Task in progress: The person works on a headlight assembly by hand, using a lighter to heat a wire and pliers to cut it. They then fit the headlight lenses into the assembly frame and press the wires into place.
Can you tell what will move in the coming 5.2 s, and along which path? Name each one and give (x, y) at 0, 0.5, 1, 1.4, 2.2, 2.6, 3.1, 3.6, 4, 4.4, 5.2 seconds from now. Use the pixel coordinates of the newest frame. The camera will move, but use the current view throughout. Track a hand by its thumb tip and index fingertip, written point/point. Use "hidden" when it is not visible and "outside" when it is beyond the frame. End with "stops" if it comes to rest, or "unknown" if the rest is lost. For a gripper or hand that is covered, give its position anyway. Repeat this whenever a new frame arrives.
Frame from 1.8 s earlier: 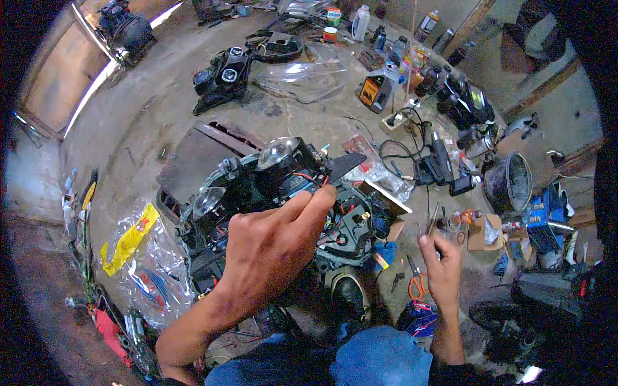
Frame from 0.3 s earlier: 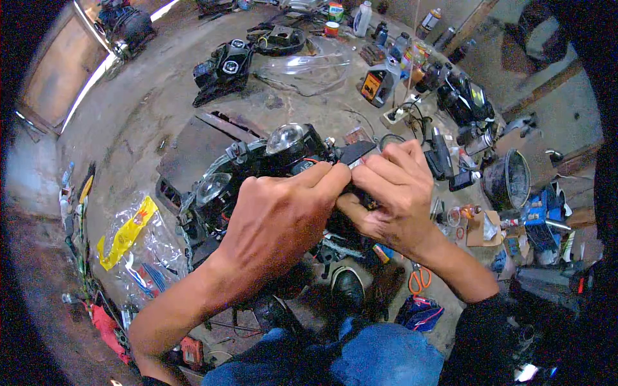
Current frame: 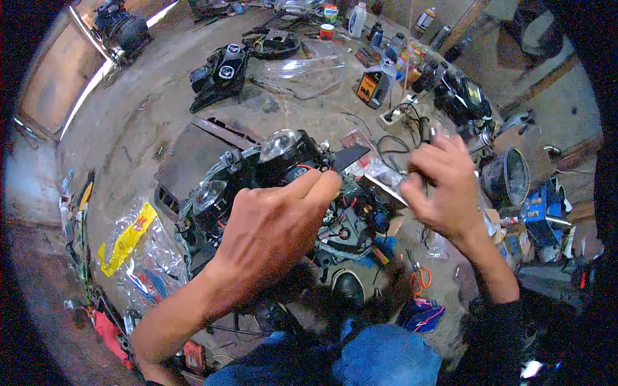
yellow and red lighter: (380, 257) (380, 257) (380, 257) (380, 257) (380, 257) (380, 257) (380, 257) (380, 257) (382, 252) (384, 251) (358, 247)
thin headlight wire: (337, 174) (340, 179) hidden hidden (324, 215) (324, 216) (329, 212) (348, 211) (341, 218) stops
left hand: (327, 199)/(325, 192) (330, 196)/(330, 184) (294, 260)/(291, 238) (324, 268)/(317, 232) (329, 244)/(313, 222) (326, 238)/(313, 223) (323, 234)/(319, 211) (337, 223)/(337, 212) (327, 241)/(336, 223) (324, 240)/(339, 221) (331, 227)/(328, 214)
right hand: (406, 177)/(417, 172) (422, 250)/(427, 246) (378, 222)/(375, 205) (352, 211)/(354, 193) (366, 222)/(370, 210) (367, 215)/(372, 206) (363, 214)/(366, 202) (423, 191)/(421, 182) (387, 259)/(392, 249) (383, 255)/(387, 249) (363, 222)/(350, 250)

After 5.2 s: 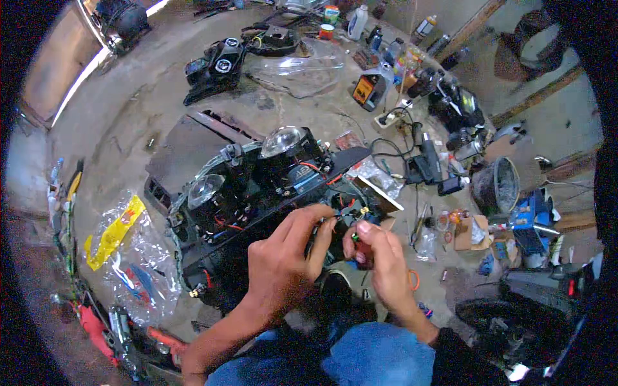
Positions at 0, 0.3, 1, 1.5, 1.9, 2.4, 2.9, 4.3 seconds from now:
yellow and red lighter: (360, 247) (364, 240) (357, 237) (359, 236) (358, 236) (361, 236) (379, 224) (395, 267)
right hand: (362, 223)/(347, 251) (374, 214)/(353, 233) (368, 214)/(344, 239) (369, 212)/(347, 232) (370, 211)/(349, 233) (371, 211)/(350, 230) (360, 228)/(358, 199) (388, 269)/(391, 268)

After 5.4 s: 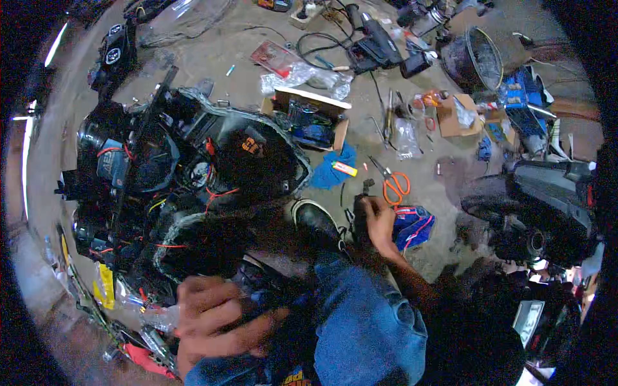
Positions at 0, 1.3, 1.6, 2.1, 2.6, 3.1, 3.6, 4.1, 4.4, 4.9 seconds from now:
orange-handled scissors: (391, 181) (387, 175) (387, 177) (392, 195) (349, 239) (340, 245) (352, 240) (359, 240) (369, 233) (375, 226)
black heat-shrink tubing: (343, 193) (308, 210) (319, 202) (282, 208) (289, 199) (330, 192) (354, 184) (359, 185) (361, 191) (338, 191)
left hand: (280, 334)/(270, 319) (305, 218)/(318, 212) (297, 225)/(312, 222) (234, 258)/(247, 235) (232, 251)/(208, 230) (292, 234)/(269, 216) (310, 230)/(294, 211) (322, 226)/(310, 209) (343, 221)/(331, 205) (337, 218)/(324, 204)
right hand: (365, 202)/(367, 200) (387, 184)/(396, 172) (387, 185)/(393, 171) (390, 198)/(398, 185) (333, 265)/(330, 203) (325, 285)/(321, 220) (335, 281)/(339, 230) (340, 274)/(347, 231) (353, 262)/(360, 229) (357, 240)/(361, 222)

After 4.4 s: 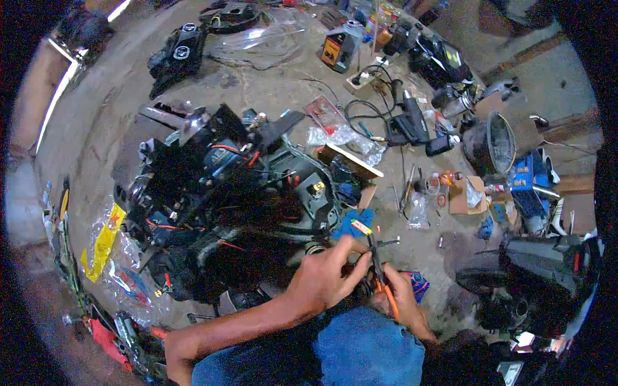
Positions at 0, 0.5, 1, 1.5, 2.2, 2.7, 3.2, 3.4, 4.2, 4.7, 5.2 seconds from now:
orange-handled scissors: (380, 278) (386, 273) (359, 256) (355, 260) (343, 274) stops
black heat-shrink tubing: (373, 248) (352, 248) (321, 247) (279, 245) (321, 171) (305, 180) (292, 183) (290, 182) (283, 187) hidden hidden
thin black wire: hidden hidden hidden hidden (289, 177) (283, 187) (279, 187) (277, 186) (276, 189) (270, 188) (270, 192)
left hand: (366, 262)/(360, 248) (362, 259)/(356, 246) (242, 250)/(232, 238) (273, 253)/(269, 236) (285, 202)/(279, 185) (275, 203)/(269, 191) (275, 207)/(269, 192) (274, 207)/(269, 193) (271, 209)/(265, 188) (255, 208)/(252, 165) (242, 210)/(248, 172)
right hand: (361, 300)/(372, 275) (366, 285)/(372, 271) (359, 263)/(365, 254) (291, 263)/(282, 239) (328, 182)/(330, 162) (315, 184)/(318, 167) (309, 187)/(310, 166) (306, 186)/(307, 165) (291, 190)/(294, 166) (273, 200)/(273, 184) (269, 199)/(270, 188)

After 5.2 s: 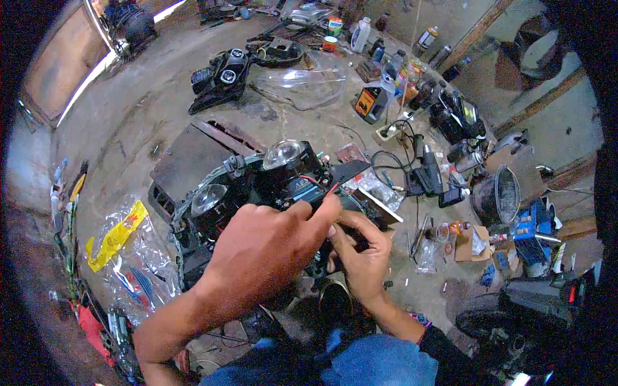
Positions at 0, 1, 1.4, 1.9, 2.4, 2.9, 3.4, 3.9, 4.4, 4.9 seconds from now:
left hand: (313, 231)/(325, 201) (311, 219)/(324, 200) (322, 224)/(317, 214) (333, 212)/(323, 207) (321, 247)/(322, 216) (326, 233)/(327, 205) (319, 235)/(324, 208) (335, 230)/(325, 231) (333, 231)/(331, 221) (333, 236)/(333, 214)
right hand: (327, 227)/(328, 218) (334, 220)/(339, 210) (333, 219)/(341, 213) (331, 220)/(342, 212) (341, 215)/(341, 211) (344, 217)/(336, 216) (339, 216)/(338, 218) (337, 224)/(339, 212) (341, 219)/(343, 207) (345, 216)/(351, 208)

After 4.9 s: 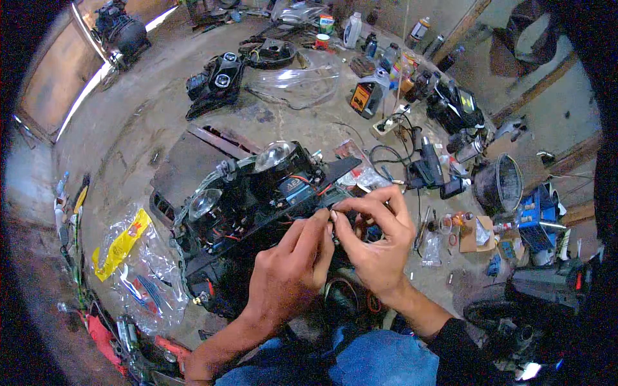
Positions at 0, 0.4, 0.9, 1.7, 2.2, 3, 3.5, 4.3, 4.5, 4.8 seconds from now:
left hand: (327, 234)/(326, 212) (330, 241)/(328, 216) (326, 242)/(324, 213) (321, 224)/(322, 209) (327, 223)/(323, 211) (325, 209)/(320, 205) (319, 205)/(317, 203) (322, 209)/(317, 203) (321, 210)/(317, 205) (323, 212)/(321, 208)
right hand: (339, 213)/(344, 205) (338, 221)/(340, 208) (340, 222)/(341, 208) (337, 218)/(339, 205) (339, 217)/(340, 202) (353, 220)/(344, 204) (345, 221)/(346, 209) (334, 215)/(340, 201) (334, 221)/(334, 200) (407, 236)/(420, 209)

